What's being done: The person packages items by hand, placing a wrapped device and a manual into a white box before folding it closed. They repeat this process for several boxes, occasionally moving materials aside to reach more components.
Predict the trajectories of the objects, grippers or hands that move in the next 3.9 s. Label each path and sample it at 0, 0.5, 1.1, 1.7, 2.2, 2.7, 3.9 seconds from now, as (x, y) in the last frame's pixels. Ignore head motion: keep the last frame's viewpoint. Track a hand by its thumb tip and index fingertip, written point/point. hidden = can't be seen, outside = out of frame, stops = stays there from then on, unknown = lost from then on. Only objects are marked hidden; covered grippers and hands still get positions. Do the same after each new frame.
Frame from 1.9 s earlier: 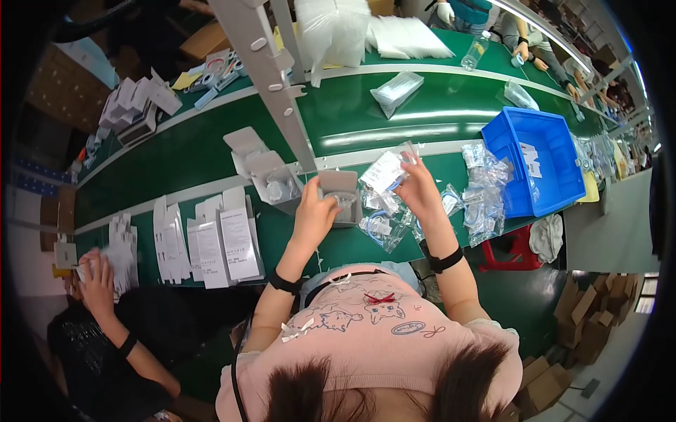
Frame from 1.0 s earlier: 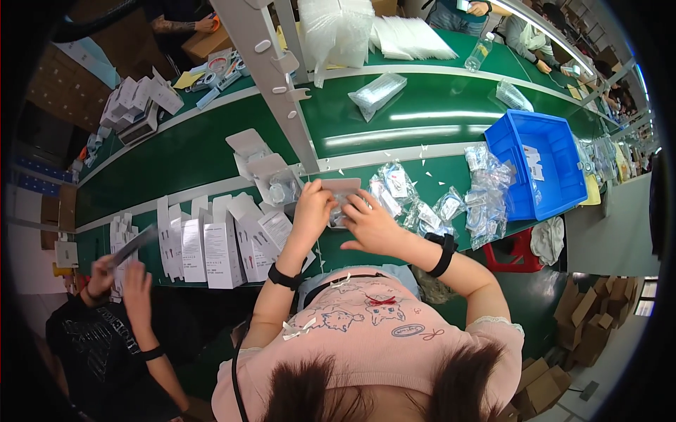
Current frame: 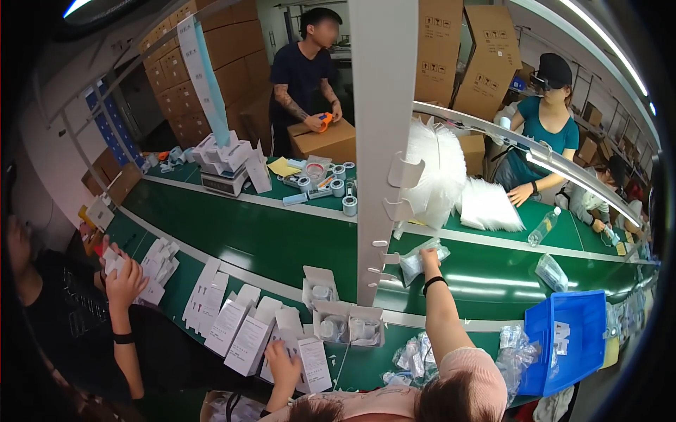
white cardboard box: (314, 362) (309, 361) (314, 365) (366, 360) (357, 360) hidden (338, 352)
bubble-wrapped device: (423, 260) (424, 336) outside outside outside (355, 405) (338, 374)
left hand: (291, 357)/(283, 345) (315, 358)/(289, 340) (318, 382)/(276, 354) (363, 374)/(368, 347) (367, 372)/(352, 352) unknown
right hand: (419, 250)/(426, 251) (451, 305)/(445, 296) (382, 371)/(383, 331) (403, 379)/(405, 343) (382, 352)/(412, 336) (370, 356)/(392, 331) (351, 370)/(347, 359)

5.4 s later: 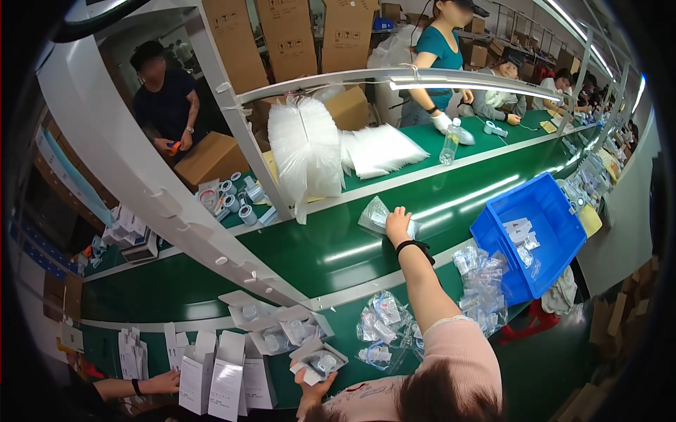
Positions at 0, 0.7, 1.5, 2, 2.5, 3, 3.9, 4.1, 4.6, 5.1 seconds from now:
white cardboard box: (318, 363) (341, 350) (332, 353) (324, 350) (325, 357) (324, 356) (302, 356) (290, 358) (282, 366) (282, 366)
white cardboard box: hidden hidden hidden hidden (220, 382) (220, 382) (237, 388) (237, 375) (229, 375) (377, 342)
bubble-wrapped device: (323, 363) (346, 345) (337, 349) hidden hidden hidden hidden hidden hidden hidden
bubble-wrapped device: (387, 220) (437, 266) stops
small clear bag with manual: hidden (380, 306) (401, 306) (326, 340) (334, 349) (336, 351) hidden hidden hidden hidden
left hand: (337, 374)/(304, 369) (355, 360)/(331, 350) (333, 357)/(326, 356) (325, 350)/(319, 349) (326, 349)/(321, 348) (328, 350)/(322, 349) (262, 381)/(234, 360) (257, 380)/(234, 361) (262, 406)/(223, 408) (385, 372)/(363, 348)
right hand: (387, 229)/(391, 212) (388, 321)/(391, 299) (401, 317)/(406, 298) (342, 361)/(340, 353) (346, 362)/(340, 355) (344, 369)/(339, 361) (323, 375)/(316, 341) (310, 376)/(304, 342) (317, 383)/(310, 342) (398, 377)/(375, 336)

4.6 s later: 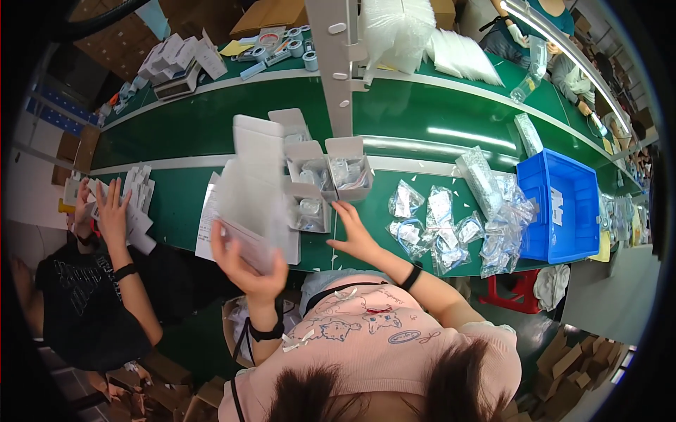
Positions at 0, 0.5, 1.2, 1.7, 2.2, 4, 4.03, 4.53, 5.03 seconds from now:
white cardboard box: (257, 195) (425, 212) (409, 190) (378, 190) (376, 214) (365, 219) (366, 221) (348, 212) (348, 212)
bubble-wrapped device: (480, 183) (480, 183) (485, 172) (403, 197) (374, 219) hidden hidden hidden hidden
bubble-wrapped device: (528, 135) (528, 135) (528, 135) (528, 135) (528, 135) (528, 135) (528, 135) (450, 114) (470, 167)
small clear bag with manual: hidden hidden (450, 206) (450, 206) (439, 208) (380, 217) (370, 218) hidden hidden
left hand: (277, 249)/(234, 238) (413, 254)/(414, 211) (403, 220)/(396, 189) (391, 224)/(368, 205) (382, 235)/(372, 219) (354, 219)/(350, 214) (352, 219)/(348, 214) (331, 217)/(320, 202) (232, 229)/(193, 213)
right hand: (330, 247)/(341, 199) (425, 265)/(415, 212) (481, 170)/(500, 145) (397, 209)/(406, 190) (435, 205)/(441, 196) (402, 220)/(400, 210) (411, 204)/(411, 193) (449, 140)/(455, 122) (473, 193)/(478, 173)

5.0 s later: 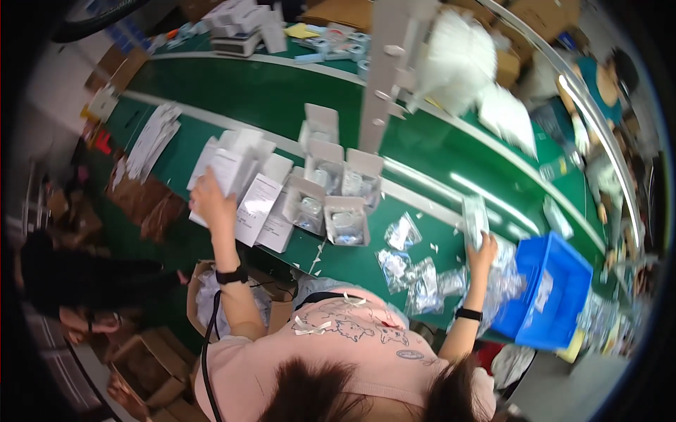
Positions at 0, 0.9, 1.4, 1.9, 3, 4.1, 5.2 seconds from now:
white cardboard box: (225, 174) (437, 239) (425, 229) (437, 240) (433, 224) (430, 226) (409, 223)
bubble-wrapped device: (475, 223) (471, 226) (478, 233) (470, 259) (440, 231) hidden hidden
small clear bag with manual: (402, 232) (402, 232) (402, 232) (402, 232) (469, 229) (412, 231) hidden
left hand: (233, 198)/(204, 169) (414, 266)/(424, 231) (407, 259)/(410, 224) (416, 278)/(413, 248) (411, 250)/(398, 217) (399, 232)/(400, 222) (314, 258)/(326, 229)
right hand: (469, 248)/(481, 231) (468, 227)/(485, 207) (490, 226)/(505, 223) (472, 268)/(501, 266) (454, 231)/(471, 223) (400, 253)/(407, 245) (396, 248)/(400, 239)

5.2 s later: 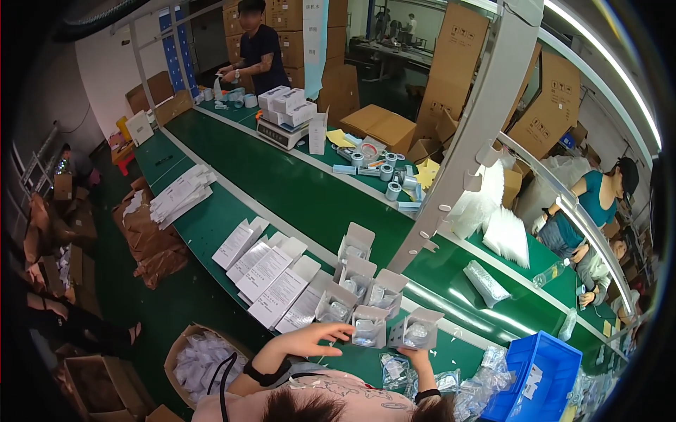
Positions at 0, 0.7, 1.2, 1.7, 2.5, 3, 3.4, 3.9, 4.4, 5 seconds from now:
white cardboard box: (336, 306) (337, 310) (322, 311) (316, 310) (325, 312) (327, 296) (326, 287) (319, 294) (319, 294) (313, 295)
white cardboard box: (368, 327) (368, 327) (352, 330) (343, 333) (343, 333) (343, 333) (343, 333) (343, 333) (343, 333) (339, 327)
white cardboard box: (417, 330) (406, 322) (388, 315) (378, 309) (378, 309) (378, 309) (378, 309) (378, 309) (378, 309) (374, 304)
bubble-wrapped device: (487, 284) (487, 284) (487, 284) (487, 284) (444, 303) (431, 349) stops
left hand: (340, 352)/(353, 330) (339, 309)/(329, 287) (319, 300)/(319, 282) (307, 296)/(307, 277) (321, 303)/(311, 275) (315, 294)/(321, 270) (319, 282)/(321, 262) (312, 280)/(305, 266) (268, 285)/(259, 271) (308, 290)/(306, 276)
right hand: (398, 351)/(402, 344) (415, 330)/(408, 321) (397, 325)/(389, 317) (423, 299)/(431, 286) (437, 316)/(447, 307) (439, 333)/(445, 314) outside outside (434, 378)/(433, 366) (384, 318)/(373, 307)

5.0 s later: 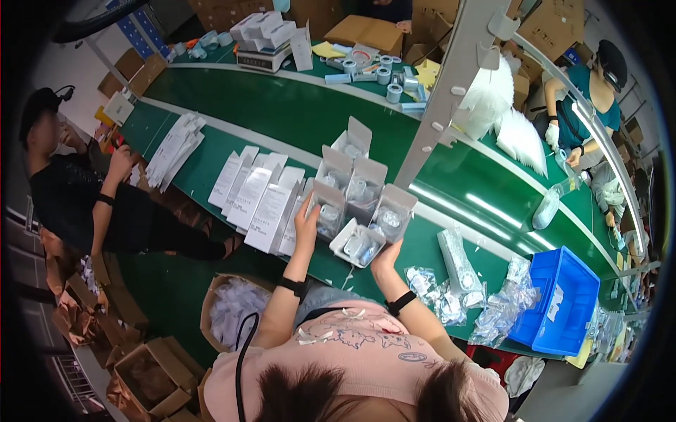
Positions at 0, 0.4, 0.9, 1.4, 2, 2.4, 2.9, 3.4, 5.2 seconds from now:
white cardboard box: (326, 212) (311, 207) (325, 206) stops
white cardboard box: (358, 244) (335, 236) (352, 239) stops
white cardboard box: (392, 214) (374, 200) (382, 208) (382, 208) (382, 208) (382, 208) (382, 208) (392, 205) (319, 176)
bubble-wrapped device: (461, 267) (461, 267) (457, 254) (453, 254) (459, 262) stops
bubble-wrapped device: (546, 209) (546, 209) (546, 209) (546, 209) (533, 194) (491, 240) (491, 254) stops
left hand: (320, 207)/(315, 193) (309, 204)/(305, 188) (333, 235)/(335, 231) (391, 295)/(409, 277) (396, 288)/(413, 275) (420, 283)/(431, 269) (355, 267)/(360, 263) (212, 103)/(209, 97) (152, 53)/(165, 31)
right hand: (404, 228)/(391, 217) (389, 227)/(387, 221) (452, 269)/(464, 256) (440, 265)/(454, 252) (500, 199)/(504, 193) (485, 269)/(487, 264) (404, 255)/(416, 228) (396, 219)/(410, 204) (500, 77)/(490, 56)

